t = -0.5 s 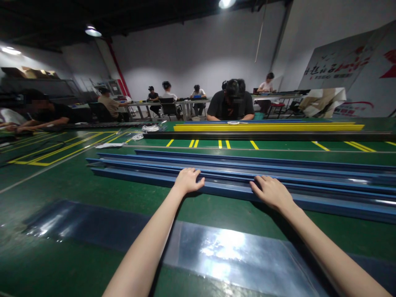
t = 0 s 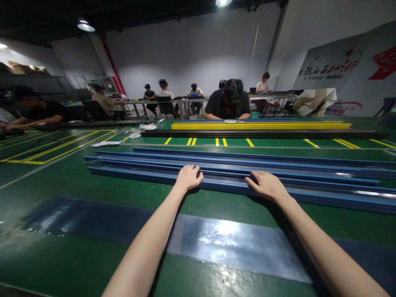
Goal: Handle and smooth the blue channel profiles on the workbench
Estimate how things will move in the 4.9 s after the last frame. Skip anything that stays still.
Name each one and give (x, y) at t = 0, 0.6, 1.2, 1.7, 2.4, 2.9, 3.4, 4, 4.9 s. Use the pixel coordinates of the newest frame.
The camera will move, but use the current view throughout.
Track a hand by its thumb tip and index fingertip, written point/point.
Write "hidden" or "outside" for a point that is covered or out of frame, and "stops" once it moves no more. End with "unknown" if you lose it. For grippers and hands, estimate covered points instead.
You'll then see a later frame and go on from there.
long blue channel profile: (225, 182) (226, 187) (209, 188) (177, 183) (153, 181) (140, 178) (139, 178) (148, 177) (145, 176)
left hand: (201, 173)/(198, 172) (212, 177)/(206, 177) (209, 177)/(207, 181) (185, 175)/(186, 176) (215, 176)/(214, 177) (206, 176)/(206, 178) (203, 176)/(201, 178) (216, 177)/(212, 181) (207, 175)/(203, 178)
right hand: (246, 179)/(252, 180) (249, 181)/(254, 183) (216, 183)/(224, 182) (258, 182)/(261, 186) (233, 178)/(233, 183) (236, 178)/(238, 182) (254, 180)/(258, 185) (271, 183)/(272, 189) (260, 180)/(261, 186)

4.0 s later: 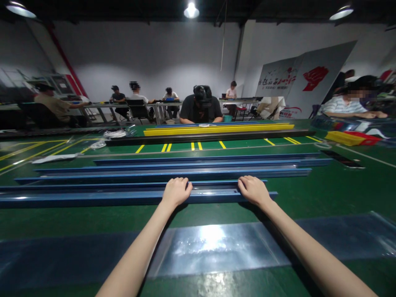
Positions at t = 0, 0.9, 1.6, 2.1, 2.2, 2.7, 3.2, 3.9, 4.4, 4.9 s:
long blue channel profile: (111, 195) (107, 193) (128, 192) stops
left hand: (190, 183)/(187, 187) (181, 182)/(178, 185) (214, 179)/(209, 182) stops
right hand: (239, 181)/(241, 186) (230, 180)/(232, 186) (227, 180)/(230, 182) (229, 179)/(230, 182) (229, 179)/(230, 182) (231, 183)/(228, 177) stops

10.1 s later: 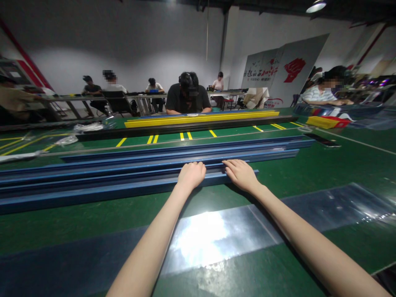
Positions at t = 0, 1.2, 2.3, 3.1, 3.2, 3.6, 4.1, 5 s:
clear plastic film strip: (207, 239) (210, 238) (204, 218) (209, 193) (209, 192) (212, 183) (206, 176) (165, 178)
left hand: (203, 166)/(200, 170) (204, 166)/(201, 170) (206, 171)/(203, 174) (198, 182)/(196, 181) (198, 181)/(196, 181) (204, 178)/(202, 180) (203, 166)/(202, 166) (210, 171)/(208, 167)
right hand: (226, 168)/(222, 162) (228, 222)/(228, 210) (232, 195)/(227, 199) (236, 173)/(231, 175) (237, 173)/(231, 176) (240, 167)/(234, 169) (217, 181)/(213, 166) (232, 170)/(228, 161)

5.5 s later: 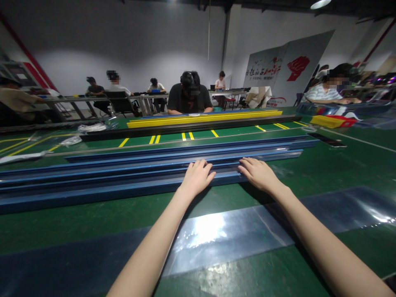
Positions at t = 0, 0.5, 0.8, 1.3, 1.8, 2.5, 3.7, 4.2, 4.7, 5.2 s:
long blue channel profile: (110, 189) (110, 189) (110, 190) (110, 189) (110, 189) (111, 188) (112, 187) (112, 188) (115, 187) (120, 186)
clear plastic film strip: (158, 181) (154, 183) (152, 183) (148, 184) (144, 183) (139, 184) (130, 184) (125, 185) (123, 184) (126, 184)
left hand: (214, 173)/(212, 168) (219, 175)/(215, 168) (212, 170)/(210, 169) (216, 173)/(212, 170) (209, 167)/(204, 169) (211, 169)/(207, 170) (217, 171)/(217, 167) (212, 168)/(206, 170) (220, 175)/(217, 173) (217, 171)/(210, 173)
right hand: (240, 167)/(239, 162) (227, 174)/(229, 165) (234, 168)/(236, 165) (227, 173)/(227, 167) (239, 165)/(243, 168) (239, 164)/(242, 167) (229, 172)/(229, 169) (235, 167)/(238, 169) (232, 170)/(234, 169) (255, 158)/(251, 158)

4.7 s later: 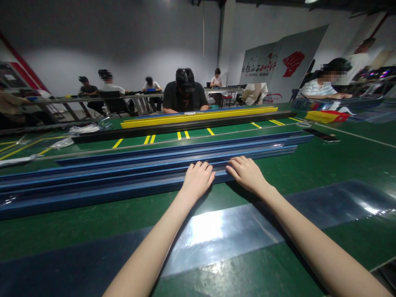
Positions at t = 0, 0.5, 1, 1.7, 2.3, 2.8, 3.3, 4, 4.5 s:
long blue channel profile: (104, 190) (110, 189) (117, 190) (124, 189) (123, 186) stops
clear plastic film strip: (114, 186) (118, 186) (124, 187) (130, 185) stops
left hand: (215, 173)/(212, 171) (212, 169)/(205, 172) (219, 179)/(219, 171) (222, 176)/(223, 172) (221, 177)/(224, 170) (223, 176)/(220, 170) stops
right hand: (227, 168)/(229, 167) (250, 155)/(246, 155) (251, 155)/(245, 162) (247, 160)/(245, 165) (247, 162)/(248, 166) stops

